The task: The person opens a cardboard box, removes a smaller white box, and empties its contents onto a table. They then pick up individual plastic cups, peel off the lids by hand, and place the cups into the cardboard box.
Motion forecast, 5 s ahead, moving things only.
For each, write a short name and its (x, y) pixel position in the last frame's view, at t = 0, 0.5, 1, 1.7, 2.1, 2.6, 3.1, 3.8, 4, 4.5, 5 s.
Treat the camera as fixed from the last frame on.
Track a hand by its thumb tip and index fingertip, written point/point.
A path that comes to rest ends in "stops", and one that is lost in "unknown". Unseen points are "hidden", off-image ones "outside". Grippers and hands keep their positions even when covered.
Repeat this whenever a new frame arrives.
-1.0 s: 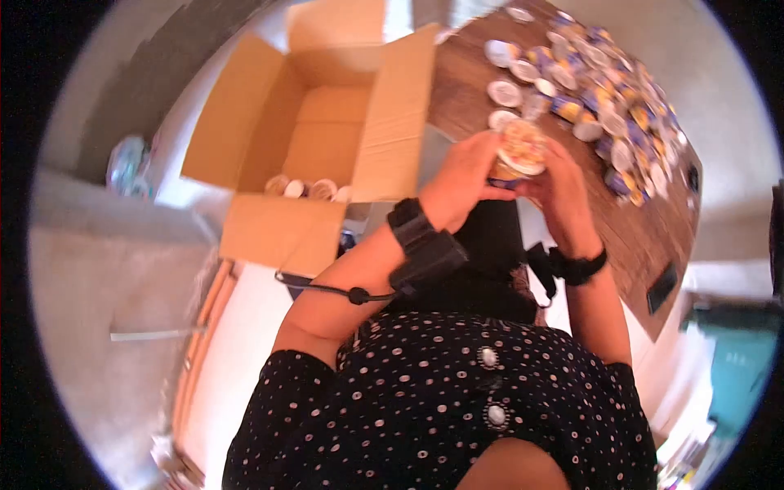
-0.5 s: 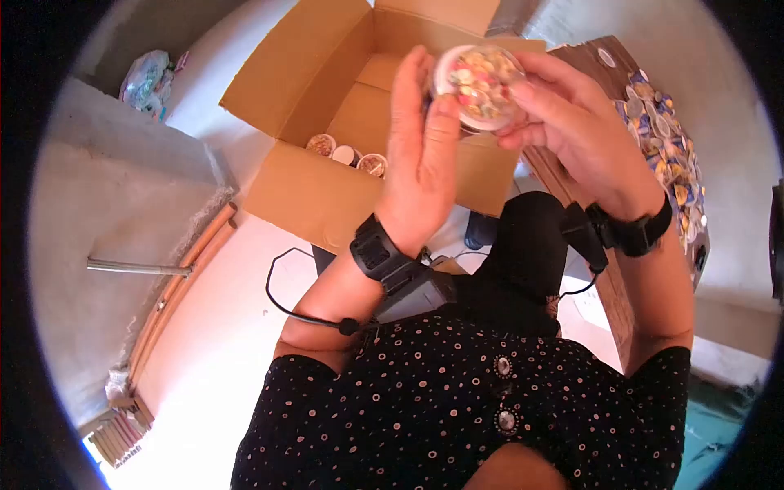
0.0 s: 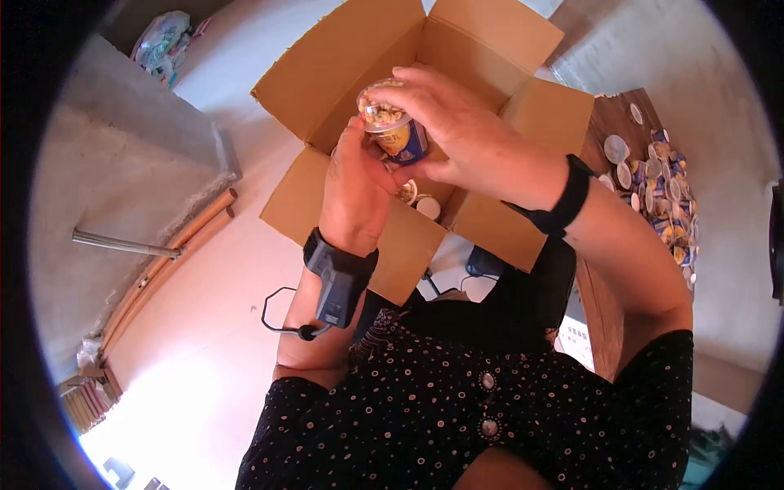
blue and yellow plastic snack cup: (393, 124) (378, 75) (371, 130) (368, 132) (384, 137) stops
blue and yellow plastic snack cup: hidden hidden hidden hidden (641, 301) (641, 301) (642, 301) (622, 299) (620, 295) (614, 290) (624, 287)
left hand: (353, 117)/(393, 108) (279, 122)/(308, 116) (314, 141)/(318, 136) (318, 143)/(321, 138) (364, 142)/(361, 131) (609, 284)/(610, 277) (595, 316)/(593, 314) (603, 299)/(602, 295) (603, 300)/(600, 295) (595, 302)/(597, 296) (554, 285)/(558, 280)
right hand: (416, 165)/(384, 96) (374, 62)/(374, 80) (370, 118)/(378, 136) (370, 121)/(390, 135) (513, 164)/(499, 151) (608, 303)/(608, 298) (642, 310)/(640, 310) (629, 303)/(631, 303) (623, 301)/(630, 298) (608, 289)/(625, 286) (614, 285)/(633, 282)

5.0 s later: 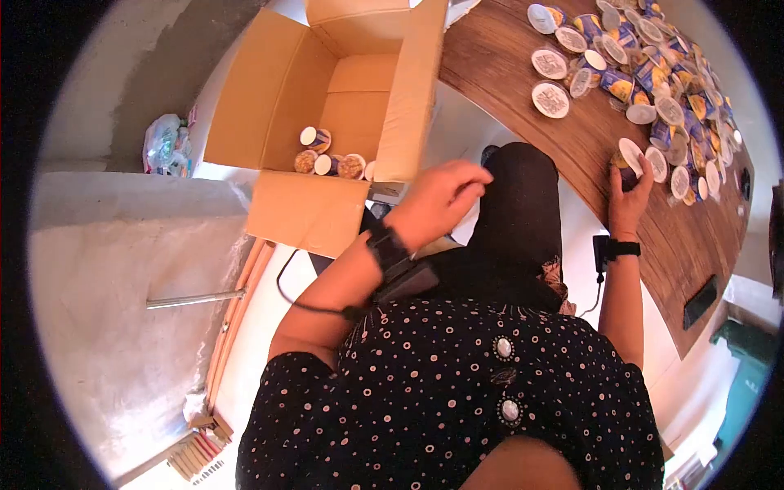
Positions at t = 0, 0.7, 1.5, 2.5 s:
left hand: (476, 189)/(483, 182) (376, 181)/(370, 165) (334, 153)/(326, 135) (349, 165)/(347, 157)

